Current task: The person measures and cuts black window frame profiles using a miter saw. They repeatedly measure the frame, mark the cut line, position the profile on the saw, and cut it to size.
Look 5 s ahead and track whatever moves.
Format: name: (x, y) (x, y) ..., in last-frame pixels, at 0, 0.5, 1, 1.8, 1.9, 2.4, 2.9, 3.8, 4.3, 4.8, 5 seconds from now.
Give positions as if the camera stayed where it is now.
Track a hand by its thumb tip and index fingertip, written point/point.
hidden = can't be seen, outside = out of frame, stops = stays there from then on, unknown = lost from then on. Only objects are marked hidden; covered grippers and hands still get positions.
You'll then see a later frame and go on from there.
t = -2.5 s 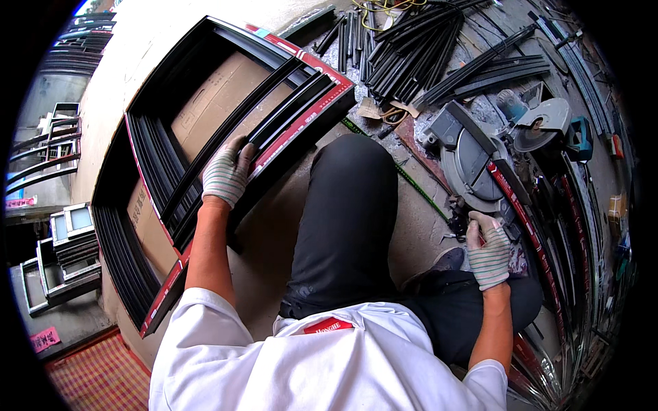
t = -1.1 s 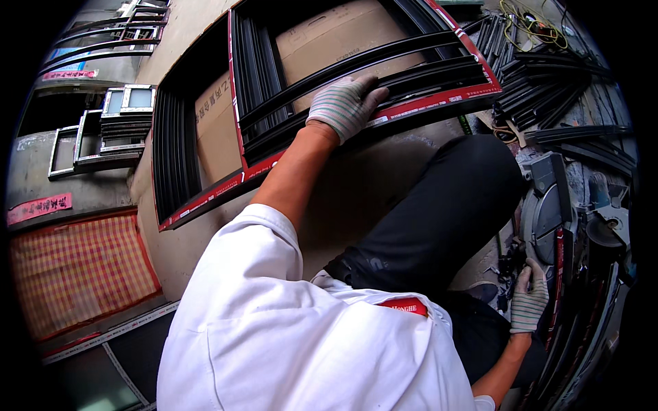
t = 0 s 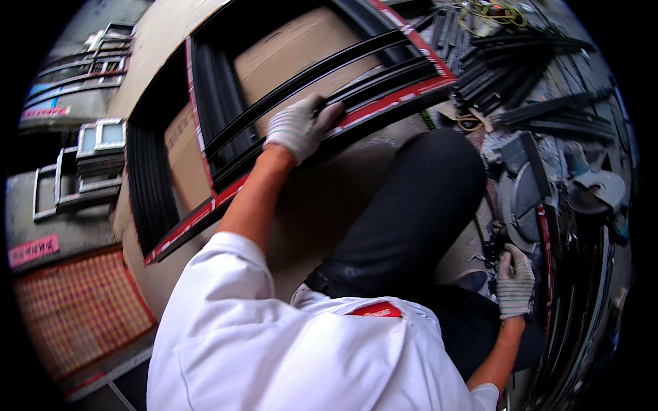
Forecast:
left hand: (339, 107)/(325, 111) (339, 107)/(320, 105) (335, 109)/(319, 107) (334, 105)/(312, 104) (335, 105)/(315, 106) (337, 106)/(318, 108) (334, 107)/(315, 108) (337, 105)/(311, 103) (334, 101)/(306, 101) (332, 102)/(310, 105) (334, 105)/(310, 107)

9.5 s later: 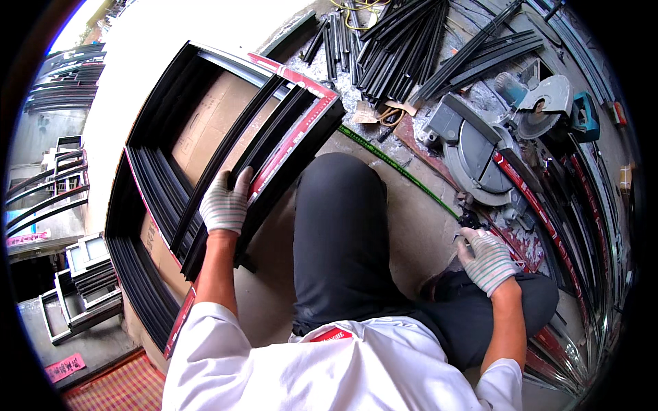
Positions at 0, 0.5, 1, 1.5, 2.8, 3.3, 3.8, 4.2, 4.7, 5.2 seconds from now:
black window frame profile with red film: (237, 170) (240, 170) (236, 172) (236, 174) (242, 185) (239, 181) (238, 187) (238, 184) (245, 172) (240, 172)
left hand: (249, 171)/(234, 179) (249, 172)/(237, 180) (244, 173)/(233, 183) (244, 176)/(232, 184) (261, 168)/(245, 178) (259, 164)/(244, 173) (257, 169)/(246, 178) (257, 173)/(248, 182) (254, 173)/(245, 179) (251, 173)/(237, 180)
right hand: (463, 244)/(465, 233) (461, 242)/(464, 232) (460, 242)/(464, 232) (458, 240)/(461, 230) (460, 228)/(459, 220) (462, 229)/(462, 222) (462, 231)/(462, 223) (461, 234)/(461, 226) (456, 235)/(458, 226) (461, 238)/(463, 228)

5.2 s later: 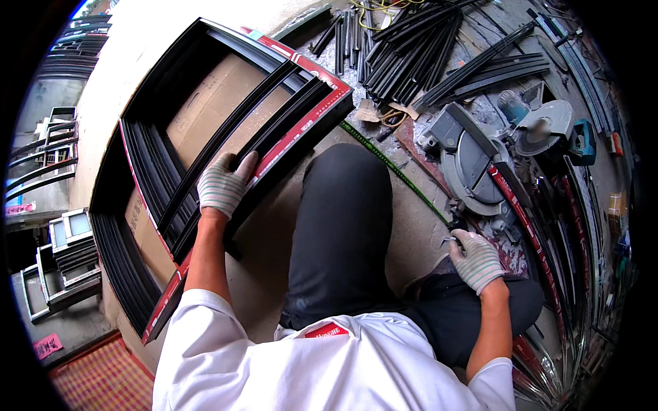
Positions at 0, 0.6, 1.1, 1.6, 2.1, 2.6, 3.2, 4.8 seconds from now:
black window frame profile with red film: (243, 154) (242, 155) (243, 157) (234, 161) (238, 159) (240, 159) (309, 122) (430, 114)
small metal marking tool: (447, 239) (441, 242) (440, 244) (436, 247) (439, 244) (440, 239) hidden hidden
left hand: (254, 156)/(238, 162) (257, 154)/(243, 160) (266, 151)/(248, 158) (253, 148)/(239, 154) (257, 151)/(245, 160) (249, 155)/(237, 160) (308, 135)/(288, 122) (435, 119)/(423, 111)
right hand: (454, 244)/(457, 234) (451, 240)/(454, 229) (453, 237)/(455, 228) (452, 234)/(452, 226) (453, 238)/(455, 230) (450, 244)/(453, 236) (444, 244)/(449, 240) (471, 265)/(476, 256)

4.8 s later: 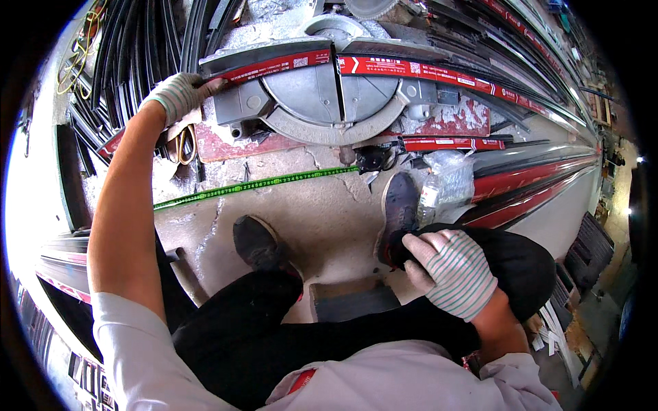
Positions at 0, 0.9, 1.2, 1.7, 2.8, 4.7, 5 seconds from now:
black window frame profile with red film: (211, 86) (211, 73) (202, 80) (213, 74) stops
miter saw head with teal handle: (374, 5) (374, 5) (411, 10) (453, 21) (427, 79) (448, 52) (451, 49)
left hand: (219, 86)/(203, 91) (229, 70)/(208, 74) (217, 77)/(197, 82) (230, 73)/(208, 77) (226, 72)/(201, 78) (234, 73)/(208, 80) (235, 71)/(208, 78)

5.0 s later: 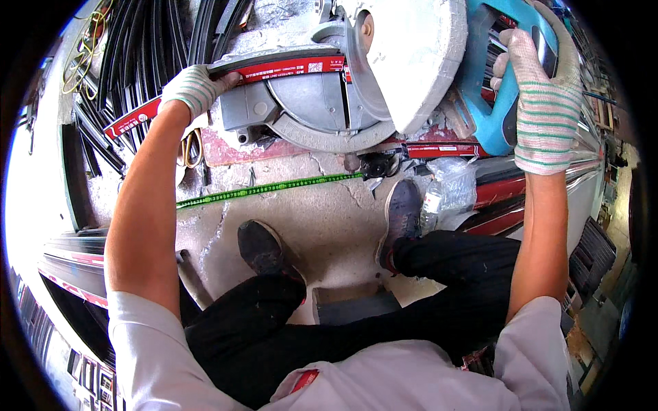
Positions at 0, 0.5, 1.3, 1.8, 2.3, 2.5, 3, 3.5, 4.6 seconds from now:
miter saw head with teal handle: (455, 60) (452, 61) (451, 64) (449, 66) (448, 66) (448, 67) (445, 69) (440, 73) (429, 84)
right hand: (509, 38)/(518, 5) (506, 43)/(526, 19) (508, 50)/(531, 25) (505, 53)/(528, 28) (500, 58)/(524, 31) (503, 58)/(527, 34) (500, 67)/(527, 41) (494, 78)/(526, 53) (473, 108)/(518, 82)

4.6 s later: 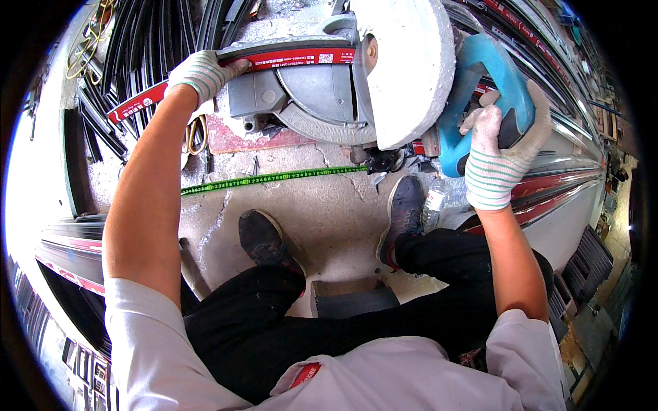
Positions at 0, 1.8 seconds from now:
black window frame profile with red film: (227, 66) (117, 150)
left hand: (250, 65)/(224, 69) (132, 154)/(126, 145)

